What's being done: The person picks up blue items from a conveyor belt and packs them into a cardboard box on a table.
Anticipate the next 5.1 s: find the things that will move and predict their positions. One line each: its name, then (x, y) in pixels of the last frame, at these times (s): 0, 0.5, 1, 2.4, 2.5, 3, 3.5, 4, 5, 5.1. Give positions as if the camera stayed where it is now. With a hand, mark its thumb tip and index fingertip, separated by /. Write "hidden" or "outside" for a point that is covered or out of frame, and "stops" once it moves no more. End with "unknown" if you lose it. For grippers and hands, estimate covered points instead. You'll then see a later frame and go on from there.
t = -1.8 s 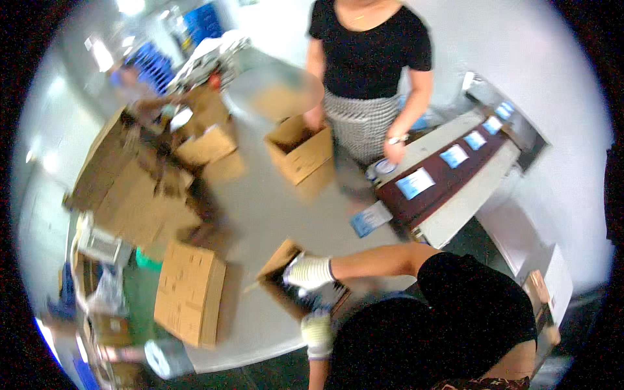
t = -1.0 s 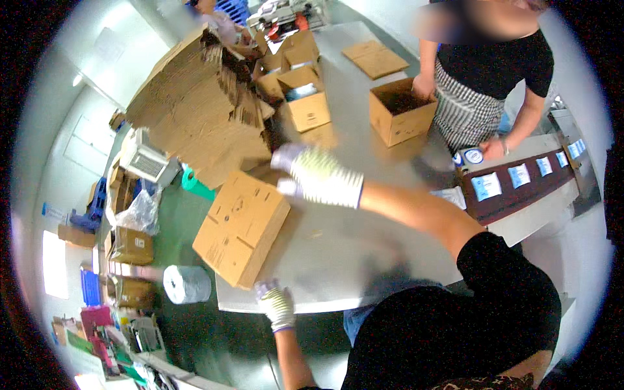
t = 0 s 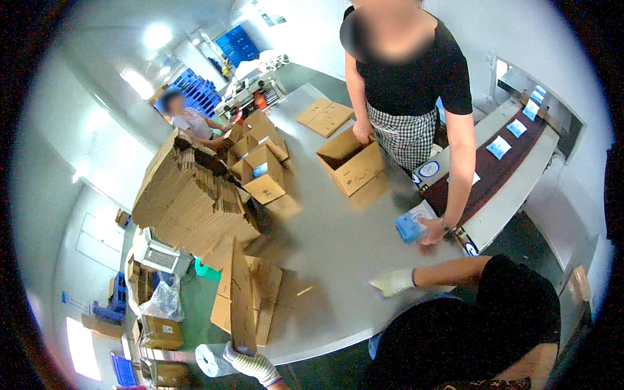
brown cardboard box: (240, 297) (320, 296) (328, 265) (355, 281) (354, 284) (331, 274) (343, 294) (337, 282) stops
left hand: (241, 349)/(231, 345) (285, 347)/(275, 339) (288, 318)/(285, 312) (362, 294)/(354, 300) (359, 290)/(349, 287) (319, 297)/(324, 293) (339, 336)/(333, 336) (358, 314)/(356, 314) (357, 316)/(346, 319) (357, 316)/(346, 319)
right hand: (373, 301)/(368, 286) (216, 137)/(223, 115) (334, 209)/(339, 196) (363, 264)/(363, 242) (363, 265)/(362, 248) (375, 250)/(369, 230) (367, 308)/(357, 296) (370, 304)/(371, 300) (359, 304)/(362, 304) (358, 305)/(362, 304)

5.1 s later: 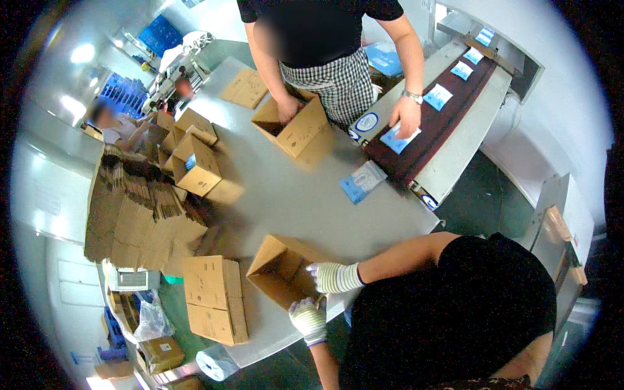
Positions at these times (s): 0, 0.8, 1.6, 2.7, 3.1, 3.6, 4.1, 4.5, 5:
bunch of blue and white packets: hidden hidden hidden (364, 183) (364, 183) (364, 183) (366, 184) (363, 213) (316, 247)
left hand: (324, 299)/(313, 304) (318, 299)/(310, 307) (322, 298)/(310, 303) (324, 302)/(313, 307) (322, 307)/(312, 308) (321, 307)/(312, 311) (322, 306)/(314, 310) (322, 304)/(313, 310) (334, 296)/(325, 296)
right hand: (322, 287)/(326, 285) (320, 291)/(323, 287) (321, 286)/(325, 283) (325, 290)/(328, 287) (329, 307)/(310, 295) (364, 224)/(360, 211) (368, 167)/(361, 163) (365, 215)/(369, 209) (325, 269)/(307, 259)

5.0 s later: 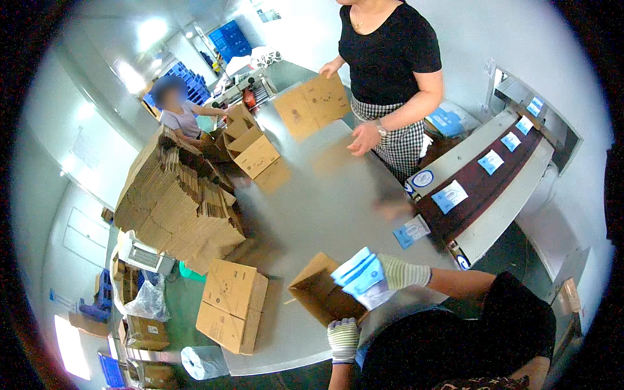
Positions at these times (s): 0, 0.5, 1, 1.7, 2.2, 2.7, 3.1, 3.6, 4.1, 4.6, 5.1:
brown cardboard box: (327, 291) (333, 293) (321, 295) (314, 298) (318, 303) (321, 304) (318, 298) (320, 299) (320, 304) stops
bunch of blue and white packets: (363, 279) (349, 313) (347, 306) stops
bunch of blue and white packets: (411, 231) (411, 231) (411, 231) (411, 231) (405, 232) (406, 258) (380, 295) (328, 308) (330, 295) stops
left hand: (359, 326)/(352, 324) (367, 328)/(366, 329) (356, 329)/(353, 326) (356, 329)/(351, 327) (352, 326)/(348, 327) (352, 325)/(346, 325) (353, 325)/(349, 322) (360, 333)/(351, 333) unknown
right hand: (367, 299)/(354, 287) (349, 308)/(346, 303) (360, 330)/(349, 316) (357, 331)/(343, 318) (402, 255)/(397, 243) (412, 261)/(409, 252) (393, 311)/(377, 297) (326, 304)/(320, 292) (383, 308)/(374, 288) (406, 307)/(402, 296) (416, 218)/(410, 208)

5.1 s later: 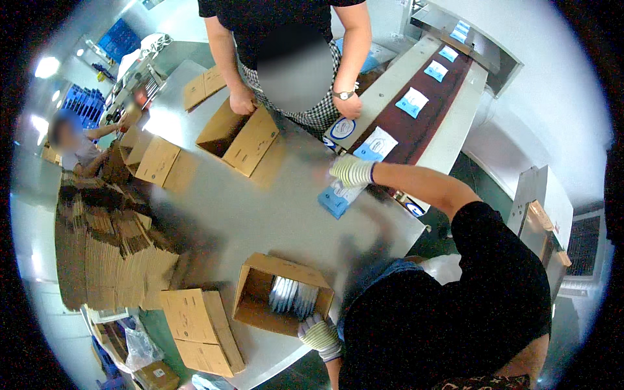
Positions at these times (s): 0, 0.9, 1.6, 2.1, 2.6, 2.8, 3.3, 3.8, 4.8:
brown cardboard box: (282, 295) (285, 282) (292, 272) (270, 254) (155, 180) stops
brown cardboard box: (195, 331) (195, 331) (195, 331) (195, 331) (195, 331) (194, 337) (194, 340) (190, 331) (315, 314)
bunch of blue and white packets: (339, 196) (367, 251) (284, 267) (149, 172) stops
left hand: (324, 315)/(319, 318) (326, 311)/(321, 311) (333, 319)/(324, 314) (285, 346)/(270, 345) (235, 361)/(216, 363) (232, 365)/(224, 363) (241, 365)/(227, 368) (230, 362)/(223, 362) (276, 362)/(273, 363)
right hand: (343, 184)/(333, 175) (370, 261)/(362, 253) (293, 316)/(280, 303) (281, 297)/(269, 288) (291, 314)/(278, 305) (325, 306)/(318, 295) (338, 301)/(331, 288) (345, 289)/(337, 277) (327, 250)/(321, 221)

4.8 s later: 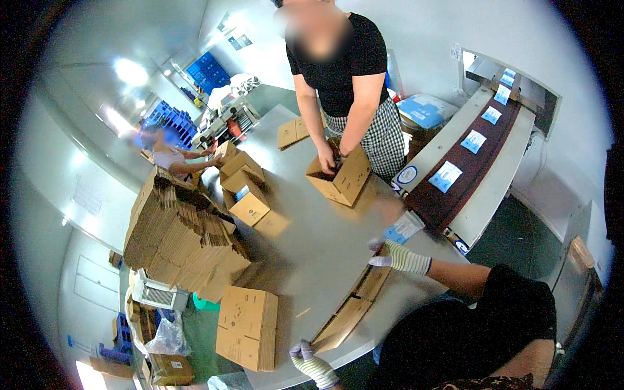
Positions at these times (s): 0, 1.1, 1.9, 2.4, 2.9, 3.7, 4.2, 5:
brown cardboard box: (349, 308) (360, 312) (345, 307) (348, 318) (334, 299) (326, 303) stops
left hand: (305, 344)/(303, 346) (366, 316)/(361, 312) (352, 339)/(349, 332) (344, 350)/(339, 346) (355, 335)/(349, 336) (356, 330)/(346, 334) stops
right hand: (370, 263)/(371, 244) (365, 289)/(361, 270) (365, 319)/(348, 306) (370, 317)/(362, 313) (366, 319)/(369, 318) (357, 319)/(362, 318) stops

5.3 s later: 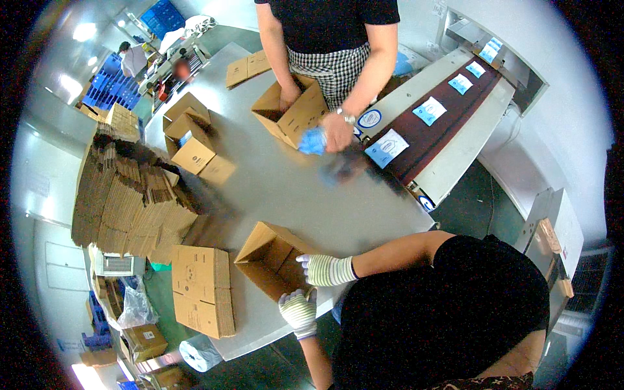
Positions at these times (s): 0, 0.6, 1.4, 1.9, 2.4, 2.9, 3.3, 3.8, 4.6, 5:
brown cardboard box: (277, 262) (276, 261) (278, 258) (282, 263) (284, 267) (284, 256) (286, 252) (287, 252) (293, 264) (281, 270)
bunch of blue and white packets: hidden (362, 177) (362, 177) (362, 177) (361, 180) (374, 174) (373, 242) (296, 272) (312, 277) (304, 275)
left hand: (314, 291)/(304, 295) (313, 290)/(303, 295) (320, 288)/(309, 287) (317, 293)/(308, 294) (316, 295)/(307, 299) (319, 290)/(314, 288) (323, 285)/(318, 282) (332, 285)/(331, 283) (342, 288)/(331, 288) (320, 294)/(315, 292)
right hand: (312, 280)/(317, 277) (312, 279)/(316, 277) (319, 277)/(318, 274) (354, 250)/(351, 240) (376, 173)/(371, 166) (379, 176)/(378, 171) (383, 244)/(378, 232) (306, 275)/(292, 269) (314, 273)/(308, 266) (332, 268)/(318, 255)

